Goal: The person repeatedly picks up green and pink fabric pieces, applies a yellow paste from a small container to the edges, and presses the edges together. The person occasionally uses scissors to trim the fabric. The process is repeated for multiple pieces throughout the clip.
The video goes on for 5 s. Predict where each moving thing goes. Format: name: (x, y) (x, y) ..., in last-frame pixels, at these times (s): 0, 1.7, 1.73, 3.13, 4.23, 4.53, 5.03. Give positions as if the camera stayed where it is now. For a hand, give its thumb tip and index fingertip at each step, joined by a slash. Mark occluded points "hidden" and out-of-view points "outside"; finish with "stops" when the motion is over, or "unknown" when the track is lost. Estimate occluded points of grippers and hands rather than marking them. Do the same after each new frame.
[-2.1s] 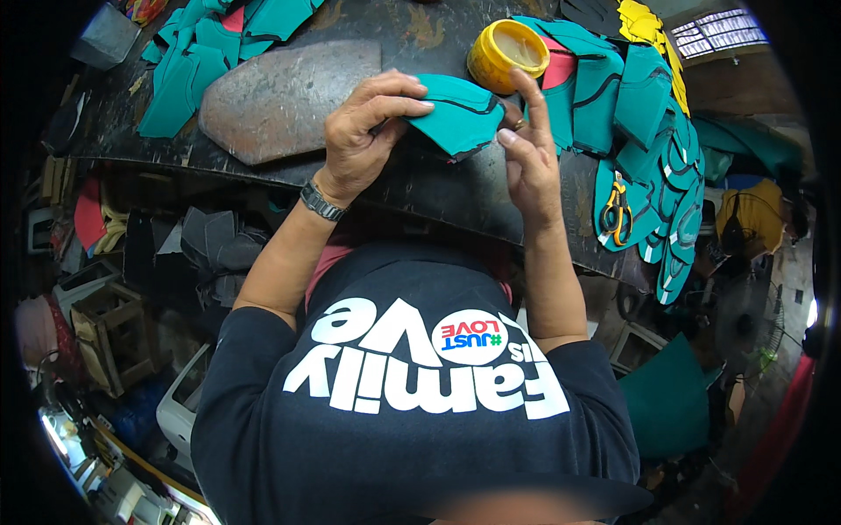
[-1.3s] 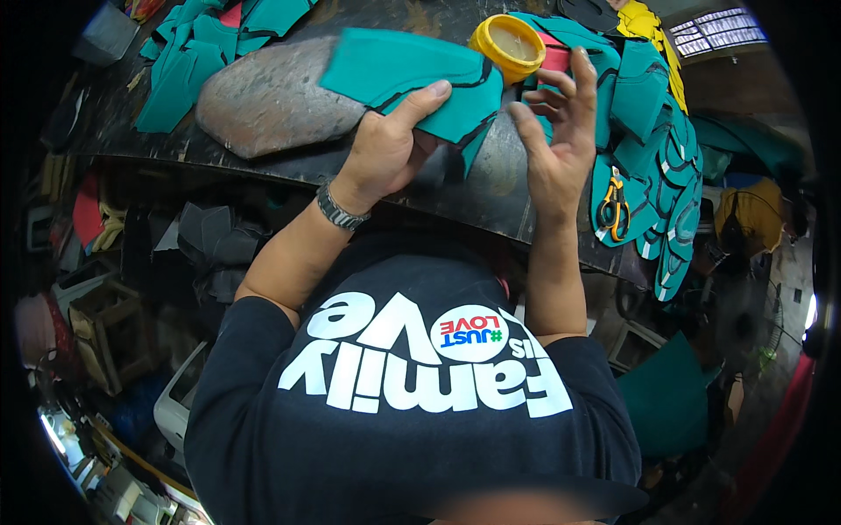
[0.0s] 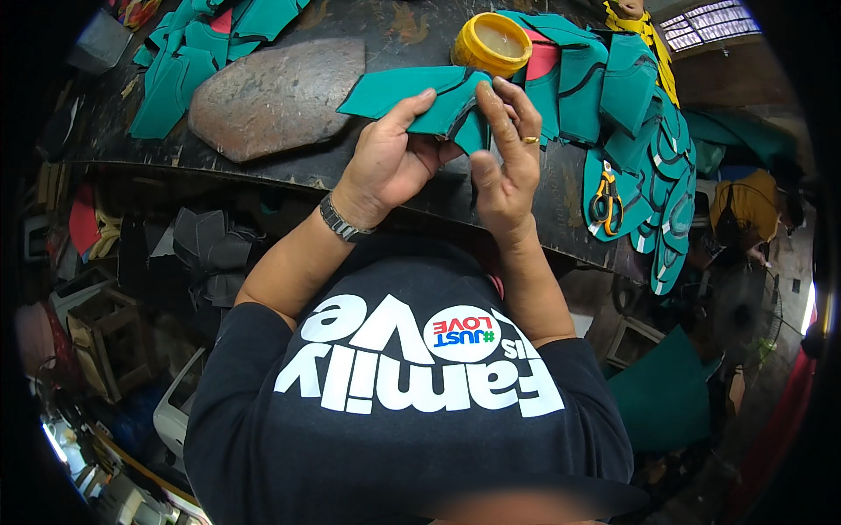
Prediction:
green fabric piece with black trim: (431, 102) (418, 99) (416, 98) (430, 123) (430, 123) (429, 120) (446, 140)
left hand: (419, 91)/(449, 86) (410, 92)/(438, 84) (411, 93)/(439, 85) (457, 146)/(456, 70) (446, 110)/(447, 65) (389, 81)/(432, 63) (443, 158)/(446, 121)
right hand: (460, 157)/(477, 91) (428, 227)/(433, 148) (438, 240)/(438, 163) (544, 112)/(568, 72) (522, 152)/(529, 112) (471, 168)/(517, 76) (483, 135)/(526, 79)

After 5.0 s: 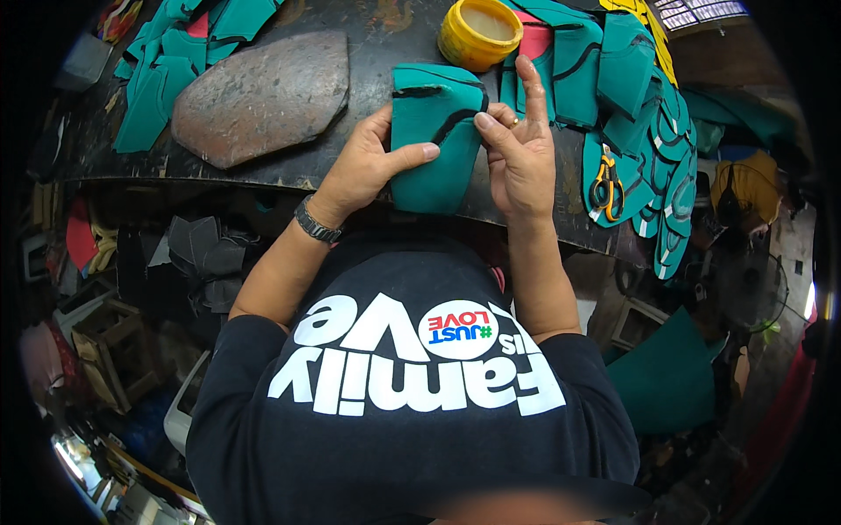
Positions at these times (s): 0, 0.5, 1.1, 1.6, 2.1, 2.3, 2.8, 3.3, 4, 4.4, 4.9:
green fabric piece with black trim: (436, 131) (430, 140) (432, 154) (434, 145) (429, 131) (424, 121) (430, 108) (427, 97) (432, 82) (430, 74) (438, 71)
scissors with orange and black handles: (607, 181) (607, 181) (607, 181) (607, 181) (607, 181) (607, 181) (607, 181) (607, 181) (608, 177) (615, 183) (568, 179)
left hand: (434, 151)/(435, 111) (441, 147)/(448, 116) (438, 145)/(449, 121) (438, 134)/(449, 109) (441, 120)/(448, 99) (438, 116)/(446, 95) (446, 98)/(453, 80) (417, 75)/(432, 65) (430, 100)/(437, 63) (435, 83)/(436, 51) (448, 85)/(446, 52)
right hand: (474, 124)/(519, 63) (476, 134)/(512, 70) (517, 124)/(555, 81) (498, 160)/(487, 129) (497, 150)/(469, 117) (492, 153)/(459, 125) (501, 146)/(458, 102) (571, 167)/(607, 131) (612, 204)/(621, 167) (624, 216)/(638, 178) (587, 226)/(606, 177)

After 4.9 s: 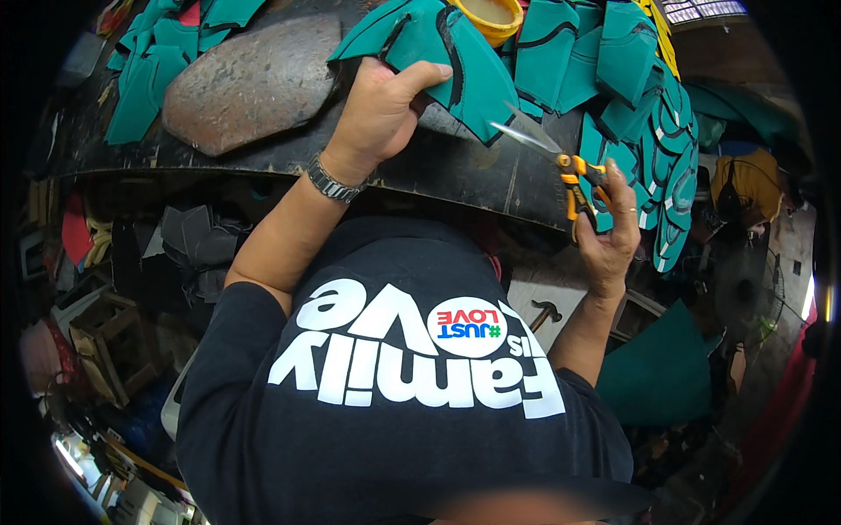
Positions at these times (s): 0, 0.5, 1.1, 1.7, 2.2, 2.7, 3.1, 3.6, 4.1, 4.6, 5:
green fabric piece with black trim: (434, 55) (442, 58) (404, 65) (463, 117) (599, 50) outside outside stops
green fabric piece with black trim: hidden hidden outside outside outside outside outside outside outside (338, 133) (436, 70)
scissors with orange and black handles: (568, 167) (535, 161) (601, 189) (597, 173) stops
left hand: (443, 68)/(441, 34) (446, 70)/(446, 37) (406, 91)/(402, 41) (472, 154)/(473, 88) (440, 156)/(453, 100) (403, 116)/(408, 82) (410, 120)/(418, 90) (321, 33)/(337, 8) outside (365, 100)/(397, 77) (358, 76)/(363, 71)
right hand: (586, 215)/(607, 165) (557, 200)/(564, 157) (599, 215)/(634, 182) (562, 196)/(604, 113) (643, 101)/(694, 42) unknown

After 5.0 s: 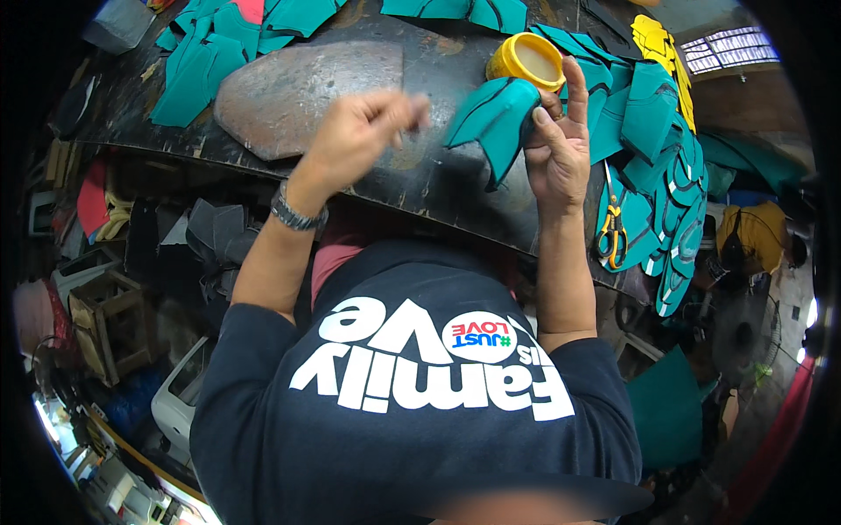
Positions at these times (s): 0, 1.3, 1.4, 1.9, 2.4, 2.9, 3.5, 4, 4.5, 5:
green fabric piece with black trim: (497, 121) (463, 100) (465, 99) (466, 105) (476, 110) (481, 122) (484, 127) (485, 130) (483, 147) (485, 149)
left hand: (427, 114)/(426, 107) (472, 108)/(484, 93) (481, 113)/(493, 95) (478, 118)/(494, 99) (463, 113)/(490, 105) (456, 115)/(493, 113) (453, 114)/(486, 111) (459, 122)/(489, 116) (495, 160)/(495, 129) (490, 173)/(499, 144)
right hand: (531, 116)/(564, 61) (557, 115)/(550, 90) (560, 134)/(548, 100) (539, 164)/(524, 118) (551, 163)/(545, 121) (481, 176)/(510, 128) (499, 190)/(511, 126) (494, 233)/(509, 159) (534, 179)/(559, 103) (533, 178)/(551, 104)

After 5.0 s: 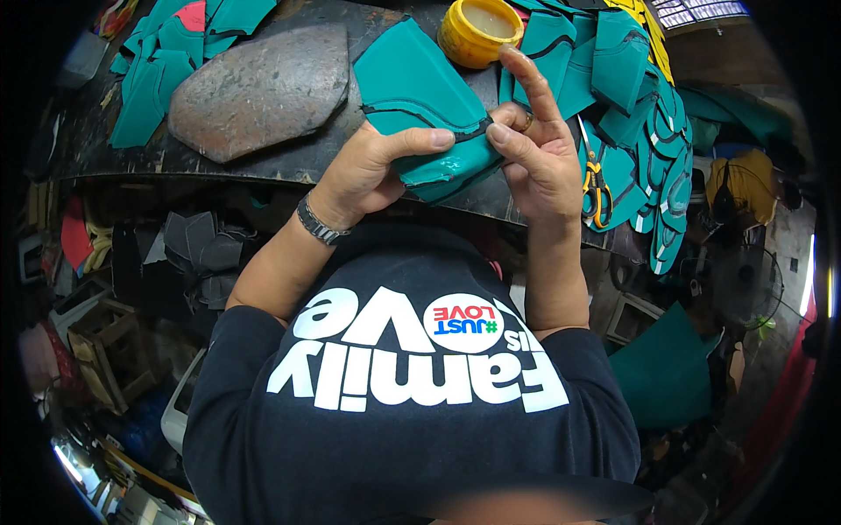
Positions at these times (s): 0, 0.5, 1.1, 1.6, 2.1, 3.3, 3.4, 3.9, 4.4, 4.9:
green fabric piece with black trim: (427, 112) (429, 119) (383, 103) (385, 96) (385, 96) (384, 95) (386, 95) (393, 89) (382, 90) (399, 88)
scissors with orange and black handles: (594, 176) (594, 176) (593, 174) (602, 174) (600, 195) (552, 171) (552, 170) (563, 170) (581, 163) (570, 151)
left hand: (442, 138)/(453, 107) (420, 131)/(453, 80) (367, 129)/(394, 70) (378, 126)/(401, 67) (388, 131)/(413, 72) (400, 135)/(408, 65) (401, 136)/(409, 65) (426, 140)/(430, 65) (407, 127)/(412, 61) (427, 131)/(431, 64)
right hand: (490, 137)/(504, 57) (515, 136)/(529, 71) (606, 206)/(616, 174) (608, 205)/(619, 165) (610, 240)/(635, 167) (588, 224)/(597, 144) (589, 224)/(598, 144) (603, 233)/(612, 149) (589, 202)/(614, 148) (577, 162)/(576, 126)

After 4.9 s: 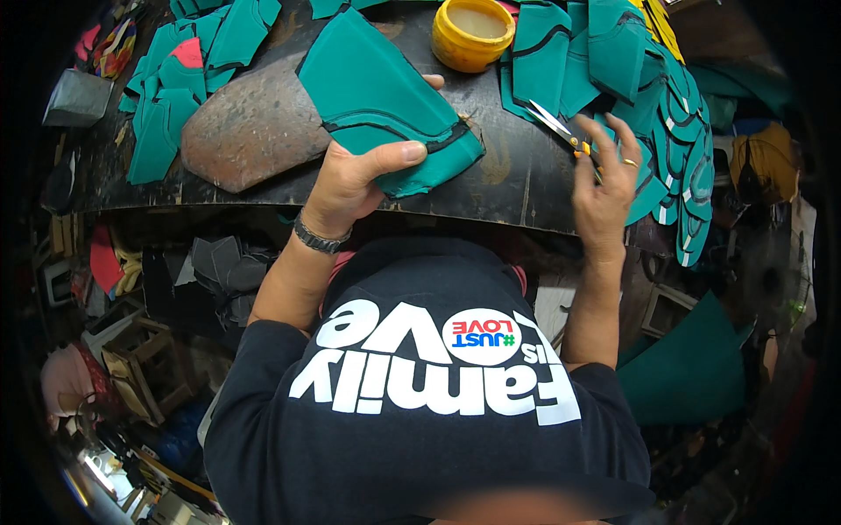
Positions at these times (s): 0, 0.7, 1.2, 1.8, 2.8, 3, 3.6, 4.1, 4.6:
green fabric piece with black trim: (389, 108) (399, 111) (396, 112) (397, 114) (435, 139) (435, 143) stops
left hand: (420, 149)/(420, 78) (434, 154)/(439, 84) (435, 143)/(435, 82) (433, 147)/(439, 86) (440, 173)/(436, 118) (435, 165)/(438, 120) (441, 154)/(448, 121) (435, 144)/(445, 112) (434, 141)/(445, 108)
right hand: (589, 158)/(583, 121) (526, 143)/(478, 124) (530, 174)/(518, 146) (485, 155)/(479, 121) (462, 151)/(503, 73) (483, 126)/(505, 71) (488, 131)/(525, 68) (490, 158)/(479, 131) (490, 152)/(480, 118)

